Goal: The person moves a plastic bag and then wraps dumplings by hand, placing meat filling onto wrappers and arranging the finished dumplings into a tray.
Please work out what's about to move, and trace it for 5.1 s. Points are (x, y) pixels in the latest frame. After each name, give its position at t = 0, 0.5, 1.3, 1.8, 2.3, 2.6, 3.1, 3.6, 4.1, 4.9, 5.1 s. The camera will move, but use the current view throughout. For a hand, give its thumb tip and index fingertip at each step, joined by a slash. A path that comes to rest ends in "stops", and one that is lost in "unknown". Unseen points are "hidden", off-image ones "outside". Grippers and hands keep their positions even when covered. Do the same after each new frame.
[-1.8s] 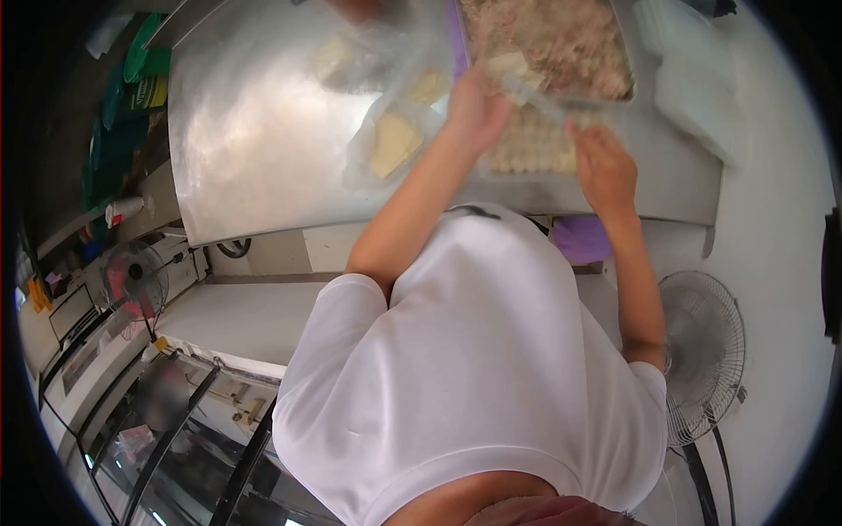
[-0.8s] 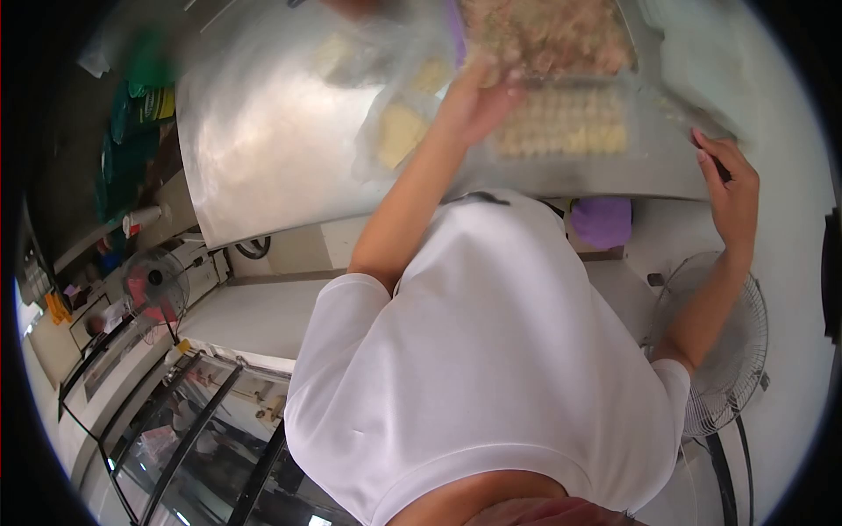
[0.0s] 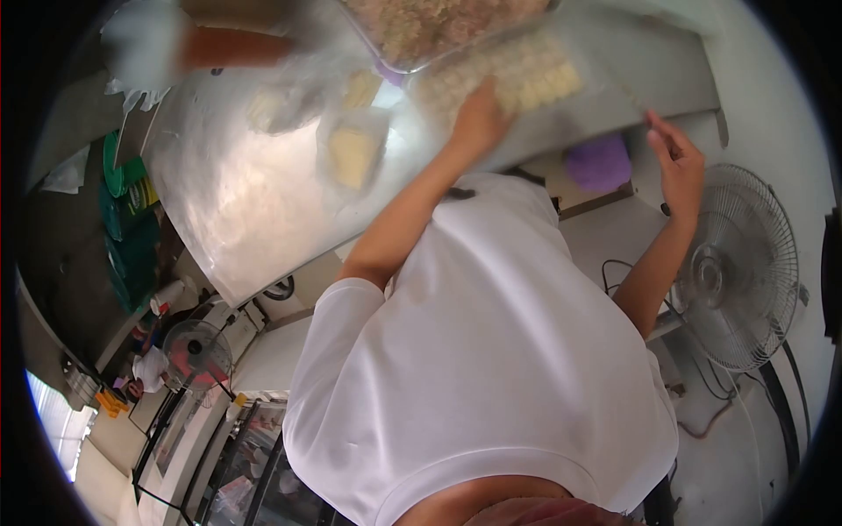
metal spreading knife: (629, 97) (625, 98) (610, 92) (602, 85) (602, 81) (598, 80) (482, 41) (435, 37) (451, 46) (470, 24) (423, 42)
yellow dumpling wrapper: hidden hidden hidden hidden hidden hidden hidden hidden (349, 149) (323, 162) (334, 144)
left hand: (513, 104)/(498, 90) (516, 110)/(499, 105) (511, 114)/(493, 110) (355, 74)/(344, 77) (346, 67)/(338, 74) (395, 50)/(384, 52) (363, 151)/(349, 158) (354, 163)/(348, 167) (348, 164)/(349, 166) (310, 167)/(314, 166) (320, 147)/(326, 142)
right hand: (651, 128)/(650, 110) (645, 128)/(644, 111) (632, 121)/(630, 102) (620, 108)/(619, 91) (619, 106)/(619, 90) (618, 104)/(617, 88) (509, 41)/(488, 34) (462, 17)/(456, 17) (468, 35)/(462, 27) (479, 23)/(476, 18) (425, 66)/(434, 52)

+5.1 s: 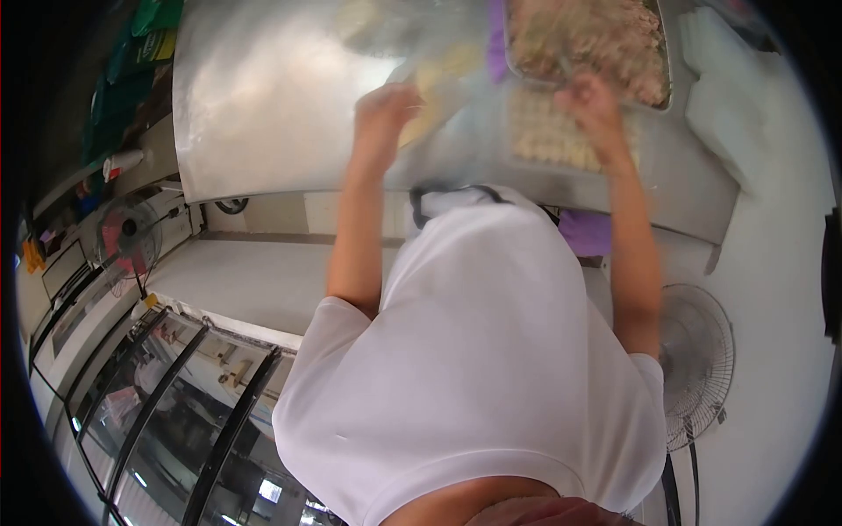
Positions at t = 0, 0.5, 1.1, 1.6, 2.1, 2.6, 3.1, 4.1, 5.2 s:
metal spreading knife: (567, 70) (503, 63) (482, 71) (483, 70) (491, 73) (498, 75) (505, 77) (518, 91) (559, 95)
yellow dumpling wrapper: (422, 95) (460, 97) (451, 102) (450, 105) (441, 118) (352, 111) (419, 85) (464, 78) (463, 73)
left hand: (409, 89)/(415, 88) (453, 99)/(456, 98) (442, 110)/(441, 112) (442, 110)/(444, 115) (429, 103)/(436, 117) (321, 111)/(336, 99) (400, 80)/(408, 63) (435, 57)/(466, 41) (488, 79)/(485, 75)
right hand: (556, 90)/(567, 82) (467, 97)/(490, 77) (452, 108)/(466, 78) (452, 105)/(465, 77) (451, 107)/(460, 78) (446, 85)/(454, 72) (519, 103)/(507, 82) (553, 121)/(537, 101) (618, 124)/(600, 102)

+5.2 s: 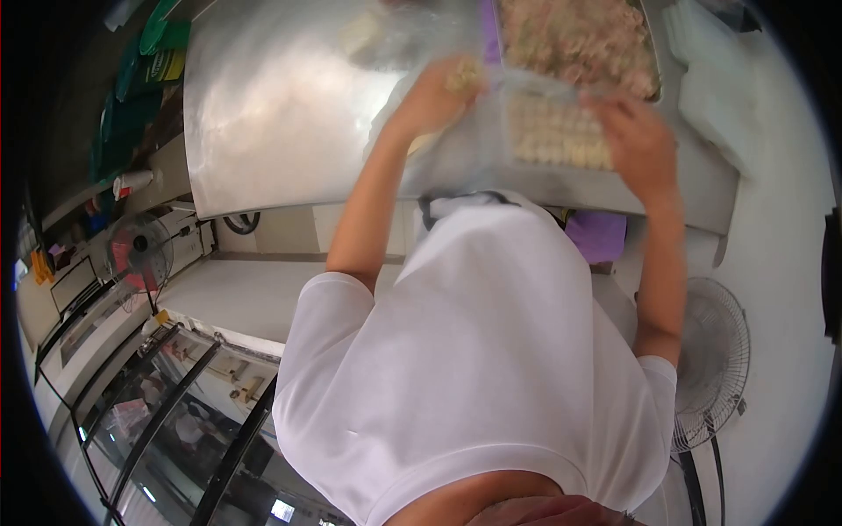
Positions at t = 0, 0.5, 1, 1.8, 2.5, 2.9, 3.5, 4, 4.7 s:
metal spreading knife: (550, 88) (604, 108) (650, 160) (659, 187) (636, 195) (622, 198) (608, 198) (612, 194) (637, 123)
yellow dumpling wrapper: (462, 78) (418, 56) (499, 93) (559, 152) (551, 143) (552, 142) (555, 146) hidden hidden
yellow dumpling wrapper: hidden hidden (449, 93) (449, 93) (449, 93) (449, 93) (449, 93) (449, 93) (435, 79)
left hand: (485, 81)/(482, 78) (365, 34)/(405, 46) (516, 95)/(515, 101) (566, 158)/(553, 153) (561, 151)/(547, 144) (558, 153)/(549, 144) (562, 153)/(551, 147) (501, 109)/(499, 98) (419, 74)/(417, 62)
right hand: (608, 111)/(588, 90) (633, 143)/(631, 123) (657, 192)/(662, 178) (662, 217)/(668, 206) (646, 216)/(651, 207) (636, 216)/(641, 207) (624, 218)/(629, 206) (630, 213)/(632, 202) (642, 152)/(638, 137)

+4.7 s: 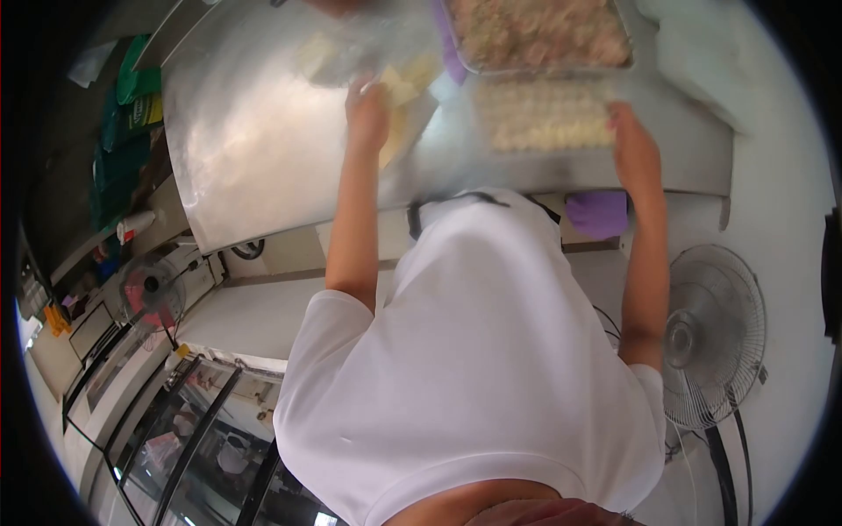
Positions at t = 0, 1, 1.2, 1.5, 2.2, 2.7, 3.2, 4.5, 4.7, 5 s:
metal spreading knife: (610, 95) (551, 55) (547, 52) (530, 54) (532, 83) (539, 77) (548, 90) (624, 134) stops
yellow dumpling wrapper: (396, 87) (429, 98) (436, 95) (428, 91) (478, 66) (483, 49) (480, 78) (520, 130) stops
left hand: (380, 85)/(376, 73) (411, 88)/(427, 75) (416, 80)/(436, 71) (415, 79)/(429, 70) (447, 55)/(469, 46) (497, 85)/(486, 37) (502, 80)/(495, 60) (531, 148)/(517, 135) (525, 148)/(513, 139) (519, 140)/(514, 132)
right hand: (621, 125)/(614, 109) (582, 51)/(571, 49) (579, 46)/(571, 44) (561, 45)/(553, 43) (581, 109)/(562, 92) (588, 113)/(572, 92) (616, 112)/(596, 94) (641, 170)/(639, 156) stops

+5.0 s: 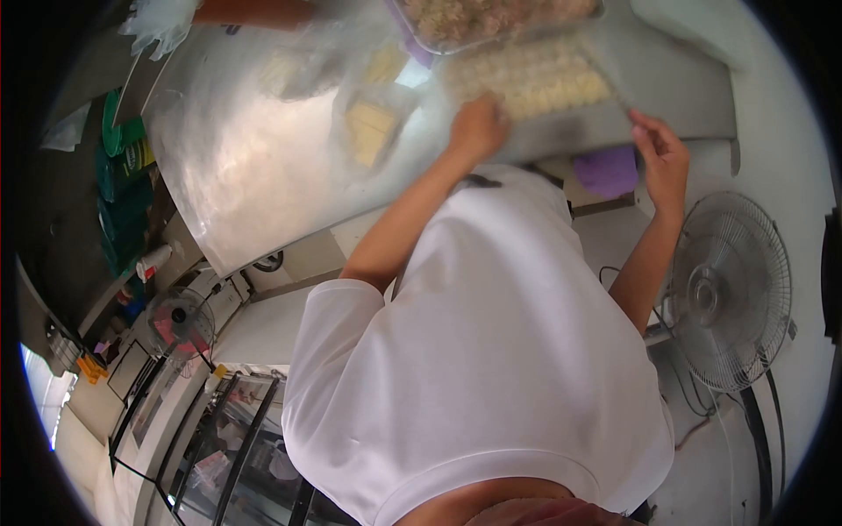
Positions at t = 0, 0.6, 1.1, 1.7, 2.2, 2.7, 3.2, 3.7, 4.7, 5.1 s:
metal spreading knife: (612, 88) (616, 86) (592, 72) (549, 70) (545, 76) (513, 82) (582, 10) (522, 18) (503, 28) (489, 41)
yellow dumpling wrapper: hidden (373, 122) (365, 124) (361, 115) (369, 124) (368, 126) (324, 127) (388, 98) (399, 89) (446, 42)
left hand: (502, 113)/(495, 106) (370, 120)/(361, 116) (381, 140)/(370, 141) (357, 100)/(349, 99) (378, 137)/(370, 141) (362, 136)/(359, 138) (313, 121)/(312, 108) (376, 103)/(365, 93) (380, 82)/(386, 72) (412, 39)/(428, 24)
right hand: (636, 123)/(633, 107) (632, 112)/(632, 99) (610, 100)/(609, 87) (575, 92)/(569, 78) (571, 98)/(566, 82) (540, 101)/(531, 84) (608, 39)/(590, 24) (548, 13)/(535, 8) (531, 5)/(515, 3) (533, 57)/(508, 44)

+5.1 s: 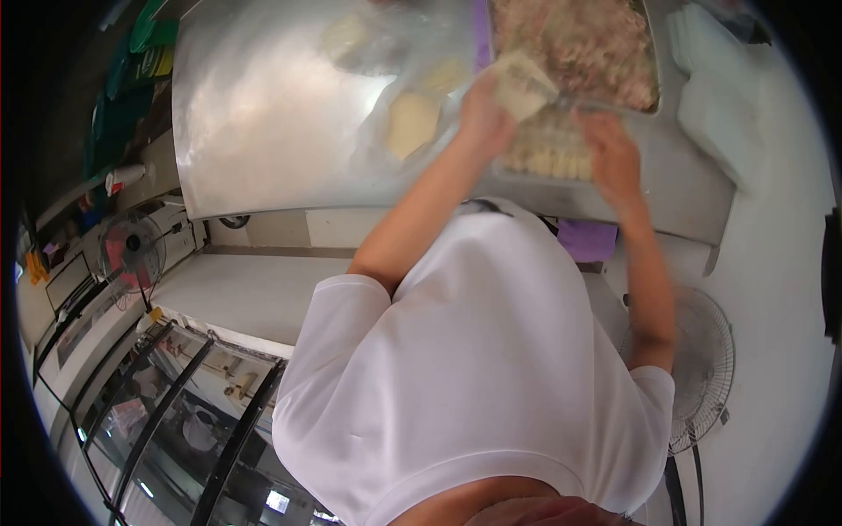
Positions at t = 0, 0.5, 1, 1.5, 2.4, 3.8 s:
metal spreading knife: (560, 101) (557, 116) (572, 138) (659, 166) (631, 173) (638, 179)
yellow dumpling wrapper: (521, 84) (539, 87) (534, 110) (503, 76) (521, 145) hidden
left hand: (494, 68)/(513, 61) (514, 71)/(542, 67) (548, 134)/(548, 108) (483, 55)/(504, 49) (518, 154)/(521, 132) (459, 128)/(458, 113)
right hand: (590, 131)/(576, 111) (598, 163)/(585, 140) (616, 171)/(601, 153) (674, 192)/(674, 177) (639, 210)/(642, 195) (640, 209)/(643, 197)

